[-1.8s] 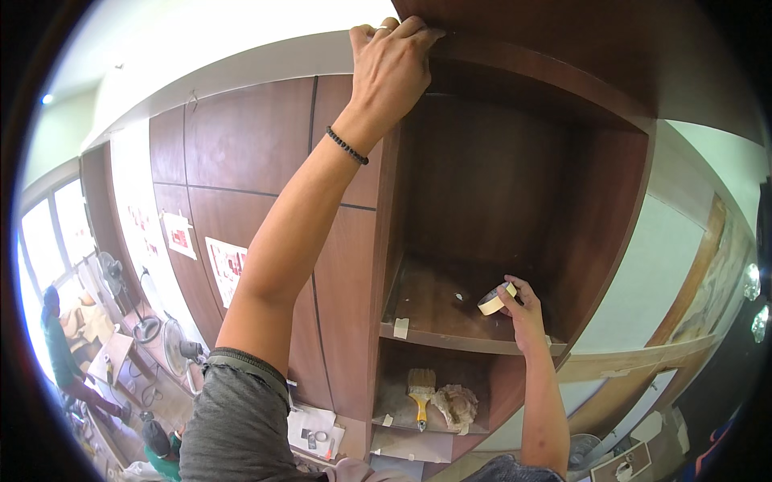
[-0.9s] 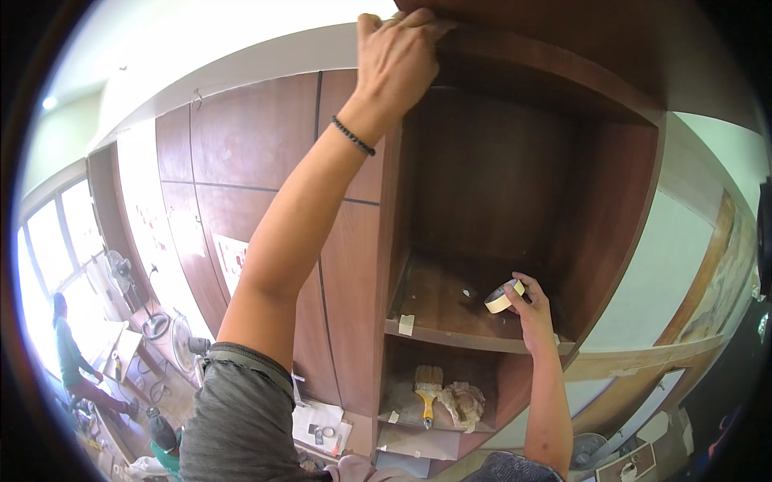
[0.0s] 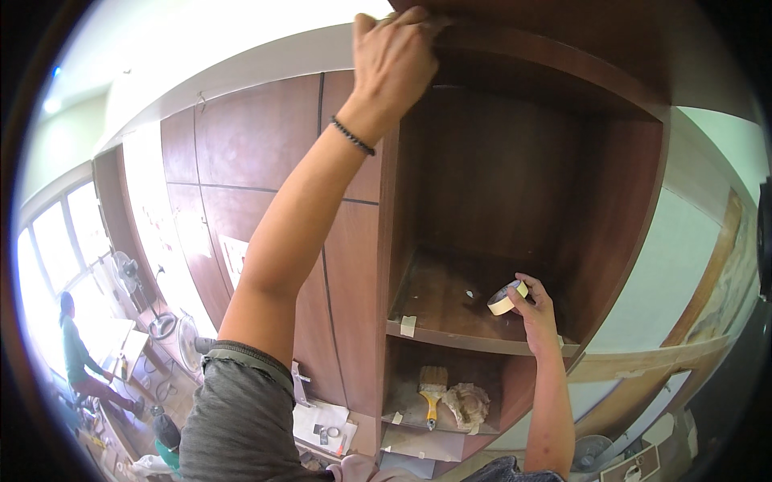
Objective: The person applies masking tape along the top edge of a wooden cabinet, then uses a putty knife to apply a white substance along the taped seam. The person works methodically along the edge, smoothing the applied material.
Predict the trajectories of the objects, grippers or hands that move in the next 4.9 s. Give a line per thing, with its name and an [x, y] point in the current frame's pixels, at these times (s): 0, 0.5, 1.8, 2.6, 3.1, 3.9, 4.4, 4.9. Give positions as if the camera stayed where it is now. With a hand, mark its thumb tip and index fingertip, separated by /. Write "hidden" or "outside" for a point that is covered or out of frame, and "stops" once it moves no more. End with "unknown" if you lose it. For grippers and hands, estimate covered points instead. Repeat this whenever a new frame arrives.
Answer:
left hand: [418, 36]/[448, 19] [399, 48]/[412, 28] [479, 80]/[468, 67] [463, 69]/[452, 64] [468, 71]/[454, 67] [490, 77]/[468, 75] [660, 154]/[637, 144] [647, 137]/[633, 131]

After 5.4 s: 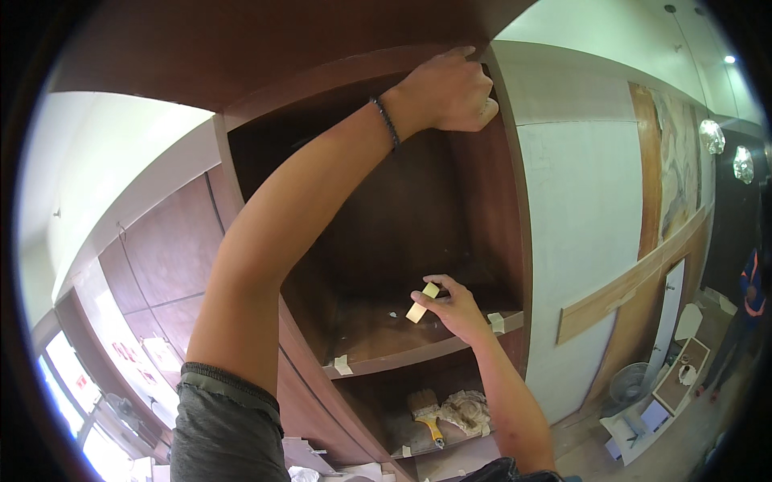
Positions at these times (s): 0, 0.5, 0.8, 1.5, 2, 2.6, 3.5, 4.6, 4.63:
left hand: [478, 103]/[453, 107] [480, 92]/[459, 88] [487, 88]/[466, 86] [413, 101]/[383, 103] [278, 136]/[257, 147] [221, 178]/[221, 177] [229, 154]/[227, 158] [230, 150]/[222, 162] [231, 151]/[222, 163]
right hand: [414, 296]/[426, 282] [410, 296]/[422, 283] [409, 300]/[419, 287] [420, 298]/[429, 283] [425, 296]/[431, 283] [431, 291]/[436, 281] stops

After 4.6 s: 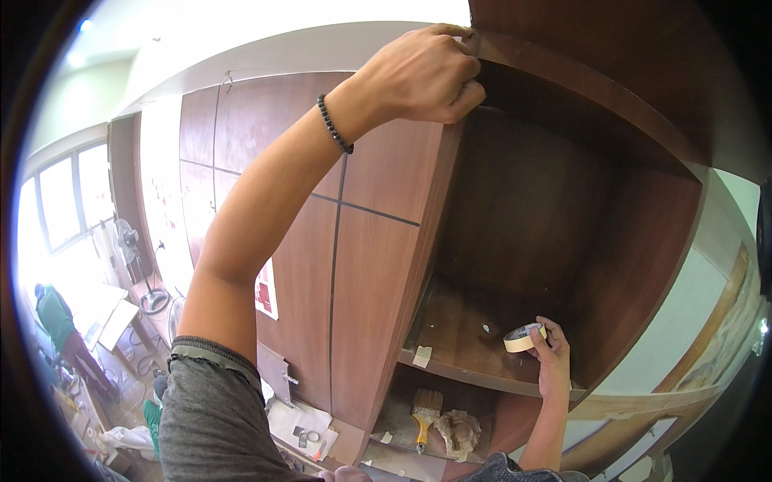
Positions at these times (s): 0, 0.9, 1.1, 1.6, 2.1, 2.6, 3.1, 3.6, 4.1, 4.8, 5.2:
left hand: [465, 79]/[441, 83] [466, 78]/[440, 84] [467, 78]/[442, 84] [466, 75]/[440, 81] [468, 80]/[440, 84] [460, 73]/[441, 76] [467, 72]/[453, 72] [457, 30]/[441, 36] [468, 35]/[471, 32] [457, 37]/[475, 33] [447, 39]/[475, 32]

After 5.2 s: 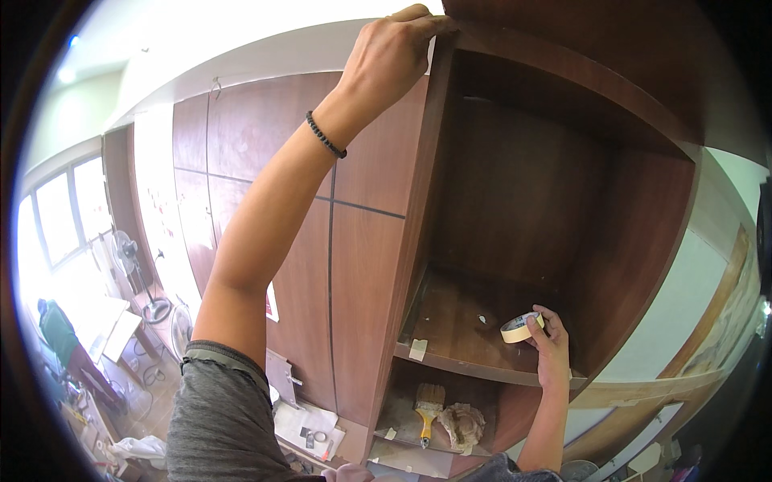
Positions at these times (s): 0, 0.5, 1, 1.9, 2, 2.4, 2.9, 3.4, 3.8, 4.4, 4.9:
roll of cream masking tape: [521, 328] [520, 327] [523, 320] [487, 312] stops
left hand: [423, 31]/[451, 22] [428, 29]/[451, 24] [453, 183]/[471, 172] [488, 341]/[482, 335] [486, 339]/[481, 333] [485, 339]/[482, 330] [485, 340]/[481, 330] [481, 340]/[481, 332] [486, 341]/[482, 331] [477, 341]/[481, 334] [479, 341]/[481, 332]
right hand: [532, 318]/[533, 310] [531, 318]/[533, 309] [535, 311]/[537, 301] [420, 77]/[447, 83] [417, 70]/[444, 75] [415, 67]/[443, 69] [413, 69]/[445, 66] [406, 67]/[440, 69] [403, 67]/[441, 71] [400, 67]/[444, 72] [390, 64]/[436, 71]

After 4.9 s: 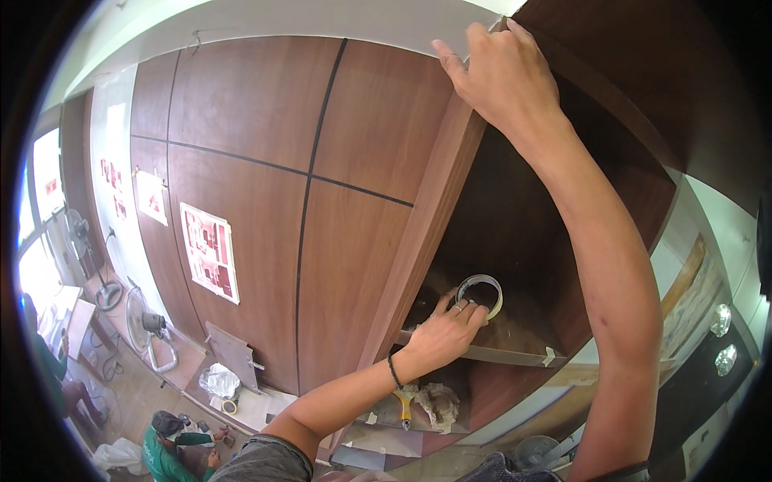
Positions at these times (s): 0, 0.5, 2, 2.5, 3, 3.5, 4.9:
roll of cream masking tape: [480, 296] [480, 297] [495, 351] [493, 329] [493, 321] [499, 317] [487, 20]
left hand: [474, 325]/[477, 317] [478, 325]/[477, 316] [481, 359]/[493, 337] [483, 364]/[485, 348] [483, 357]/[488, 345] [485, 351]/[493, 341] [472, 58]/[508, 42]
right hand: [438, 44]/[480, 63] [431, 47]/[478, 63] [498, 376]/[502, 358] [505, 355]/[520, 336] [505, 351]/[516, 335] [514, 343]/[523, 338] [683, 175]/[680, 171]

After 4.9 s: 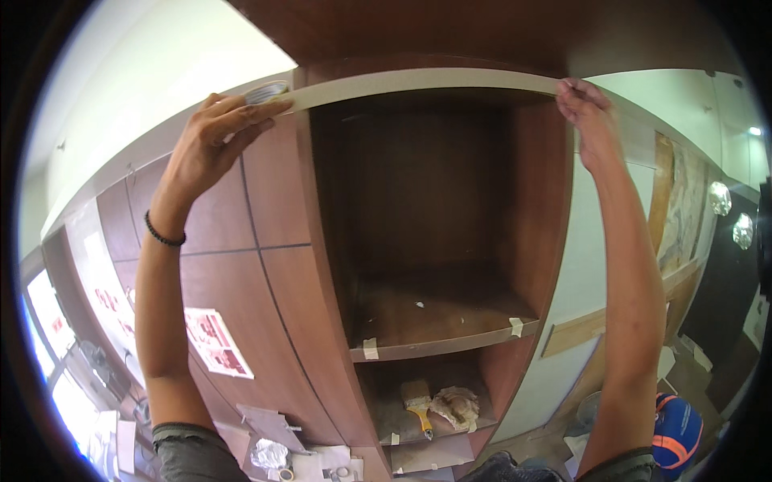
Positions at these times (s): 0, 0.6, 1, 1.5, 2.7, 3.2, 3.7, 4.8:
left hand: [272, 129]/[288, 100] [280, 98]/[294, 80] [282, 91]/[291, 76] [289, 87]/[286, 80] stops
right hand: [565, 85]/[564, 83] [579, 84]/[578, 84] [578, 86]/[578, 85] [578, 86]/[579, 84] [575, 87]/[591, 92] [575, 86]/[593, 92] [577, 85]/[593, 91] [572, 86]/[583, 86]

